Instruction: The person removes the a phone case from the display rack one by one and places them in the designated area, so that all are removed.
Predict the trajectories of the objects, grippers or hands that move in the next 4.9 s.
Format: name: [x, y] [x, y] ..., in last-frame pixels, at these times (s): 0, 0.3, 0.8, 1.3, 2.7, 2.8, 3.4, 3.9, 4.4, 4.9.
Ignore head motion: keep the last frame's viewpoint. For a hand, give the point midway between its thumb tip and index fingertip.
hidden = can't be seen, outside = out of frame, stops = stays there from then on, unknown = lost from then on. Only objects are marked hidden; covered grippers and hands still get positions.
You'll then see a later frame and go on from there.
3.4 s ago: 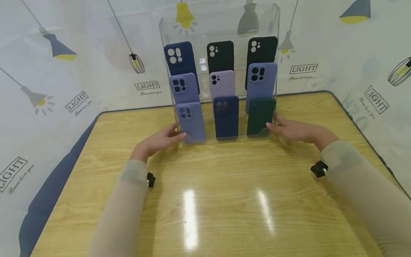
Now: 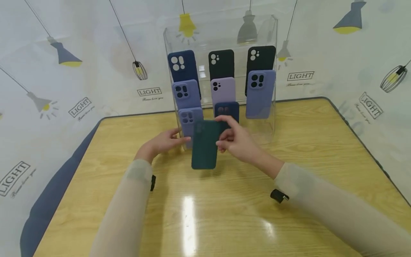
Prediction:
dark green phone case: [206, 144] [192, 170] [183, 176] stops
navy blue phone case: [227, 112] [227, 112] [227, 112] [227, 112] [227, 112] [227, 112] [225, 123] [225, 124] [226, 126] [227, 127]
right hand: [215, 132] [200, 154] [193, 158] [193, 158] [217, 122] [221, 117] [233, 110] [233, 114] [233, 115] [233, 117]

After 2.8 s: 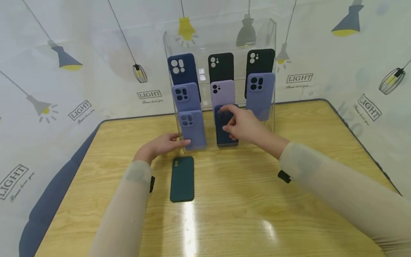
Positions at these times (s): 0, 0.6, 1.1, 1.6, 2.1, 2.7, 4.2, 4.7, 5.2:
navy blue phone case: [223, 124] [224, 125] [225, 127] [226, 128] [227, 130] [217, 125] [206, 174] stops
right hand: [221, 120] [233, 112] [233, 116] [233, 117] [232, 119] [228, 112] [215, 154] [213, 157] [213, 158]

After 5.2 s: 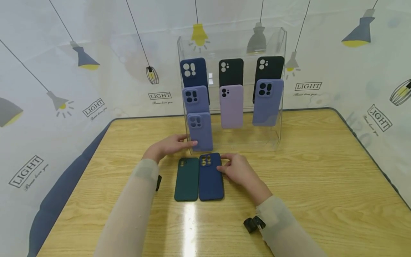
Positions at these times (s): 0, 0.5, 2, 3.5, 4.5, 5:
right hand: [219, 160] [220, 162] [211, 119] [207, 125] stops

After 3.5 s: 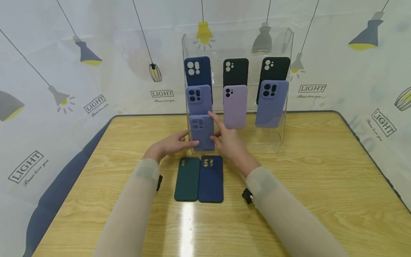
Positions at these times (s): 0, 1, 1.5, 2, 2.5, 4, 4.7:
periwinkle phone case: [202, 133] [202, 134] [202, 133] [210, 119] [219, 133] [237, 176] [237, 178]
right hand: [210, 125] [210, 126] [210, 125] [220, 113] [229, 125] [242, 160] [243, 164]

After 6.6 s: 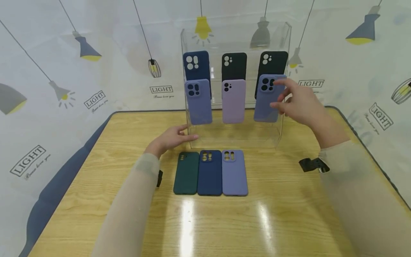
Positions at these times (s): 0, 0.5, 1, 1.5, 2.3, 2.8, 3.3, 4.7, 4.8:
large periwinkle phone case: [270, 99] [269, 99] [268, 102] [269, 102] [262, 96] [258, 137] [265, 173] [261, 172] [261, 172]
right hand: [268, 96] [275, 88] [271, 94] [275, 94] [268, 89] [264, 128] [267, 154] [263, 156] [263, 156]

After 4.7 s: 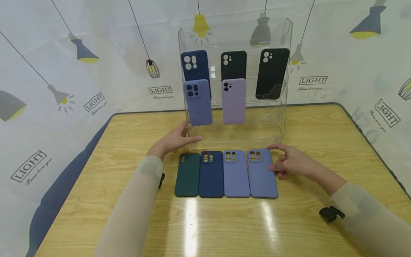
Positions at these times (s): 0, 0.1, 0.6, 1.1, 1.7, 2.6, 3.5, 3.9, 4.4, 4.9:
right hand: [265, 156] [265, 156] [264, 157] [261, 146] [246, 97] [241, 93] [238, 95] [235, 96] [237, 97] [239, 89]

